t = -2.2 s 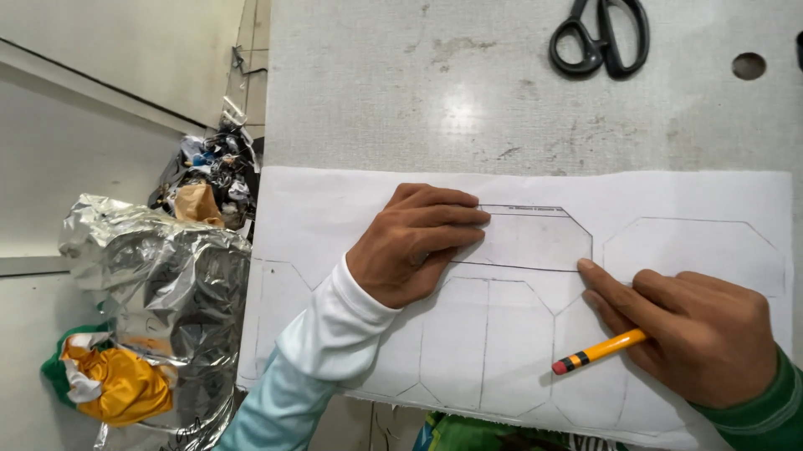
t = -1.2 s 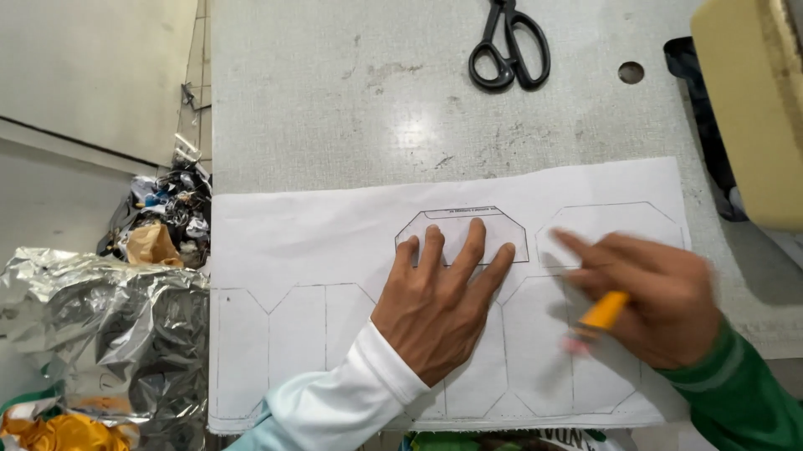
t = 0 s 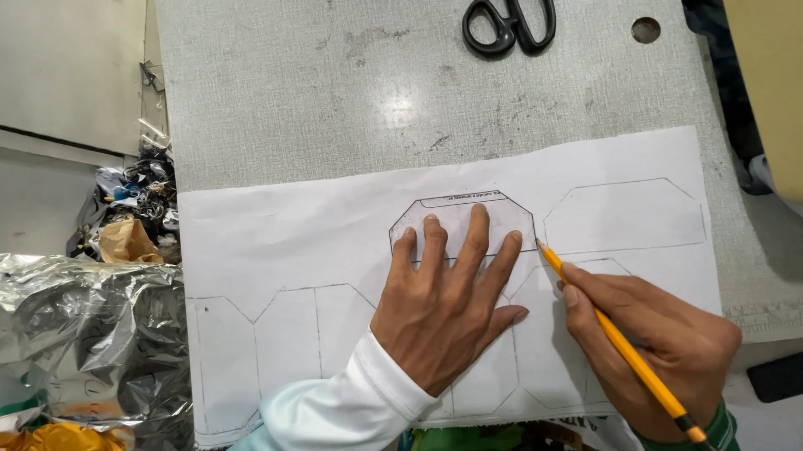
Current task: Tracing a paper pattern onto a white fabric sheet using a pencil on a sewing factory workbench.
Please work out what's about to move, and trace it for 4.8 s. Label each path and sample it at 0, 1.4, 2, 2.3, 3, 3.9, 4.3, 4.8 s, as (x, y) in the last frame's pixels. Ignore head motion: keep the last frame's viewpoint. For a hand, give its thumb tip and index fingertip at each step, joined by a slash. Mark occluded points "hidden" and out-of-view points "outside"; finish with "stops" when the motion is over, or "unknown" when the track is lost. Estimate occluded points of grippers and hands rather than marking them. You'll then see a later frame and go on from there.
yellow pencil: (621, 345) (640, 230) (676, 251) (636, 226) (669, 217) (560, 160) (629, 164) (633, 169)
right hand: (568, 287)/(569, 267) (555, 219)/(557, 203) (580, 245)/(576, 222) (553, 226)/(547, 205) (576, 219)/(576, 198) (490, 196)/(488, 184) (547, 200)/(539, 184) (551, 200)/(544, 187)

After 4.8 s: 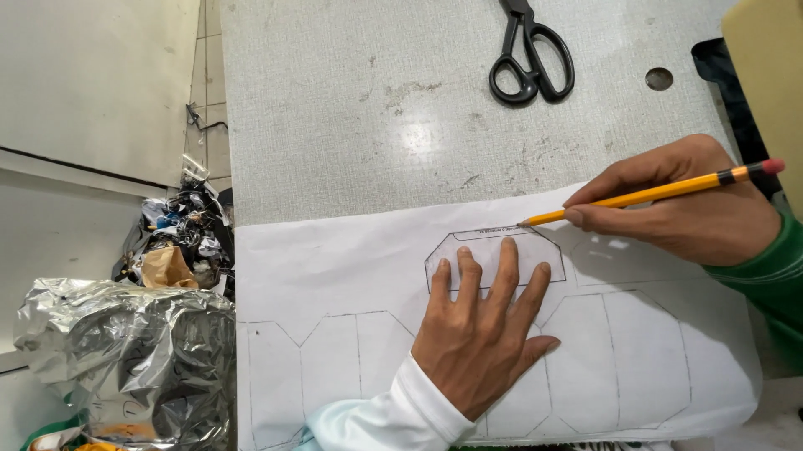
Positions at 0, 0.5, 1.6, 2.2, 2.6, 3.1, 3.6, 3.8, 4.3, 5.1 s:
yellow pencil: (650, 194) (659, 190) (498, 163) (502, 163) (576, 190) (584, 281) (549, 307) (555, 280) (417, 226) (391, 344)
left hand: (556, 343)/(542, 266) (557, 344)/(542, 264) (558, 346)/(529, 265) (556, 344)/(531, 265) (546, 330)/(530, 262) (499, 277)/(509, 269) (474, 263)/(489, 240) (484, 265)/(487, 242) (447, 238)/(451, 231) (416, 306)/(418, 297)
right hand: (574, 223)/(567, 211) (590, 213)/(580, 206) (448, 207)/(455, 209) (452, 208)/(459, 208) (518, 209)/(502, 190) (541, 261)/(532, 258) (533, 279)/(511, 276) (533, 273)/(526, 241) (510, 261)/(464, 269) (517, 260)/(444, 270)

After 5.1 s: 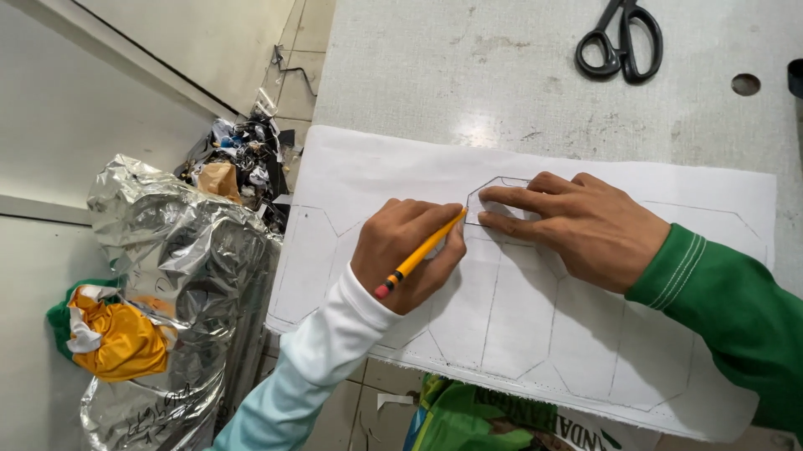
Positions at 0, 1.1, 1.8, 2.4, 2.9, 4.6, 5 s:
yellow pencil: (423, 251) (430, 262) (420, 250) (431, 257) (483, 299) hidden hidden
paper pattern piece: (524, 207) (524, 206) (525, 208) (526, 205) (526, 207) (548, 209) (548, 207)
left hand: (454, 225)/(459, 216) (459, 229)/(462, 217) (455, 225)/(461, 219) (497, 249)/(500, 246) (531, 281)/(542, 250) (521, 217)/(536, 213) (542, 200)/(574, 214)

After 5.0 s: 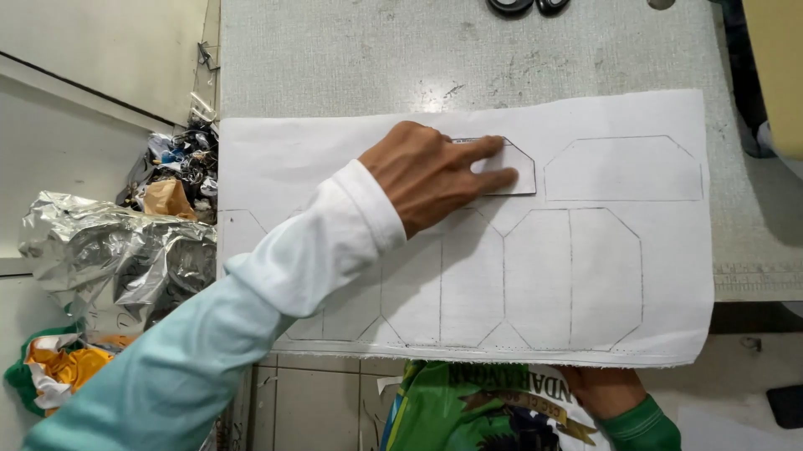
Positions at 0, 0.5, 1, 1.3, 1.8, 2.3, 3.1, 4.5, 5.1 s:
yellow pencil: hidden (634, 421) (627, 313) (511, 245) (506, 232) (552, 235) (604, 240) (741, 153) (631, 164)
paper pattern piece: (474, 168) (475, 170) (479, 174) (476, 179) (479, 182) (480, 181) (473, 175) (475, 168) (329, 142)
left hand: (467, 162)/(500, 171) (466, 169)/(512, 174) (471, 172)/(488, 185) (471, 170)/(466, 199) (489, 185)/(466, 206) (478, 179)/(464, 205) (468, 173)/(462, 200) (471, 169)/(467, 190) (334, 196)/(329, 146)
right hand: (560, 404)/(557, 368) (650, 395)/(659, 403) (624, 331)/(603, 302) (480, 251)/(474, 225) (473, 235)/(467, 219) (517, 237)/(500, 223) (585, 248)/(568, 231) outside/(757, 194) (614, 215)/(605, 162)

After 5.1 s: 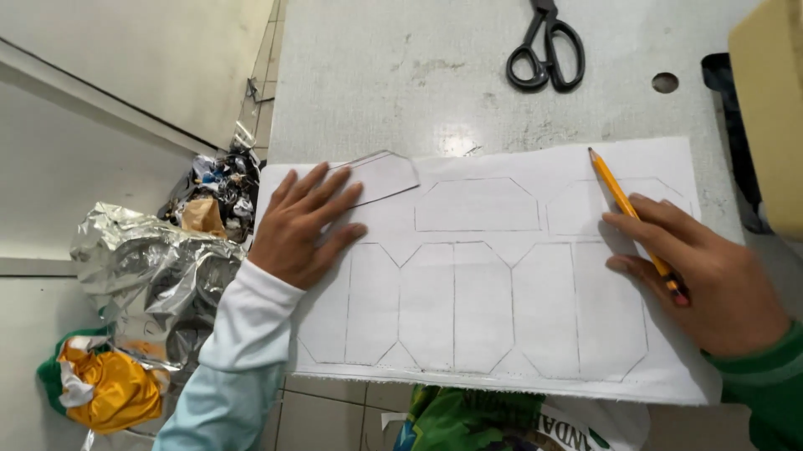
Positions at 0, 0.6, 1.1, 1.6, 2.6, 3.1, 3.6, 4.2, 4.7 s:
yellow pencil: (635, 223) (689, 267) (689, 279) (730, 316) outside hidden hidden (739, 397) (719, 386)
paper pattern piece: (361, 183) (363, 237) (385, 251) (433, 267) (380, 273) (423, 279) (560, 268) (573, 269) (557, 260)
white fabric sheet: (479, 263) (477, 291) (493, 303) (485, 318) (465, 333) (501, 354) (549, 326) (539, 339) (539, 339)
left hand: (361, 230)/(361, 186) (372, 277)/(363, 232) (392, 292)/(391, 254) (434, 301)/(436, 270) (377, 313)/(383, 277) (421, 315)/(429, 281) (567, 303)/(559, 273) (556, 303)/(570, 273) (561, 302)/(558, 267)
right hand: (619, 268)/(610, 219) (659, 317)/(661, 256) (665, 336)/(665, 281) unknown

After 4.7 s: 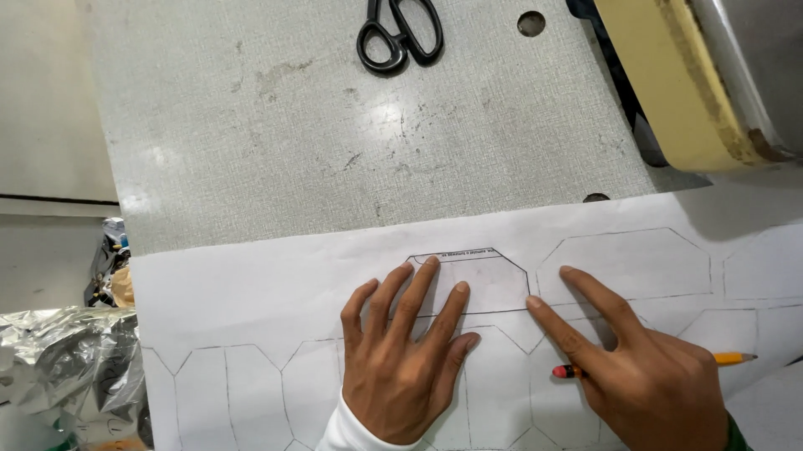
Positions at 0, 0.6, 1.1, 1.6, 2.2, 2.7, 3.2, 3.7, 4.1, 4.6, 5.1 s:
yellow pencil: (655, 365) (643, 361) (644, 360) (645, 362) (649, 364) (741, 365) (505, 209) (433, 190) (430, 186) (452, 165) (458, 161)
paper pattern piece: (459, 282) (452, 279) (449, 280) (451, 281) (452, 283) (453, 282) (445, 282) (431, 285) (435, 283) (437, 283) (445, 282)
left hand: (475, 330)/(463, 288) (510, 360)/(495, 296) (505, 355)/(489, 297) (504, 355)/(488, 299) (541, 381)/(506, 294) (549, 390)/(507, 295) (536, 387)/(491, 293) (503, 392)/(481, 294) (513, 391)/(480, 295) (524, 385)/(478, 293) (537, 386)/(478, 295)
right hand: (621, 342)/(533, 302) (613, 334)/(526, 303) (592, 322)/(530, 303) (603, 332)/(532, 302) (588, 332)/(528, 305) (694, 308)/(666, 260) (455, 231)/(453, 232) (385, 240)/(406, 241) (383, 236)/(406, 237) (394, 219)/(421, 222) (401, 215)/(426, 216)

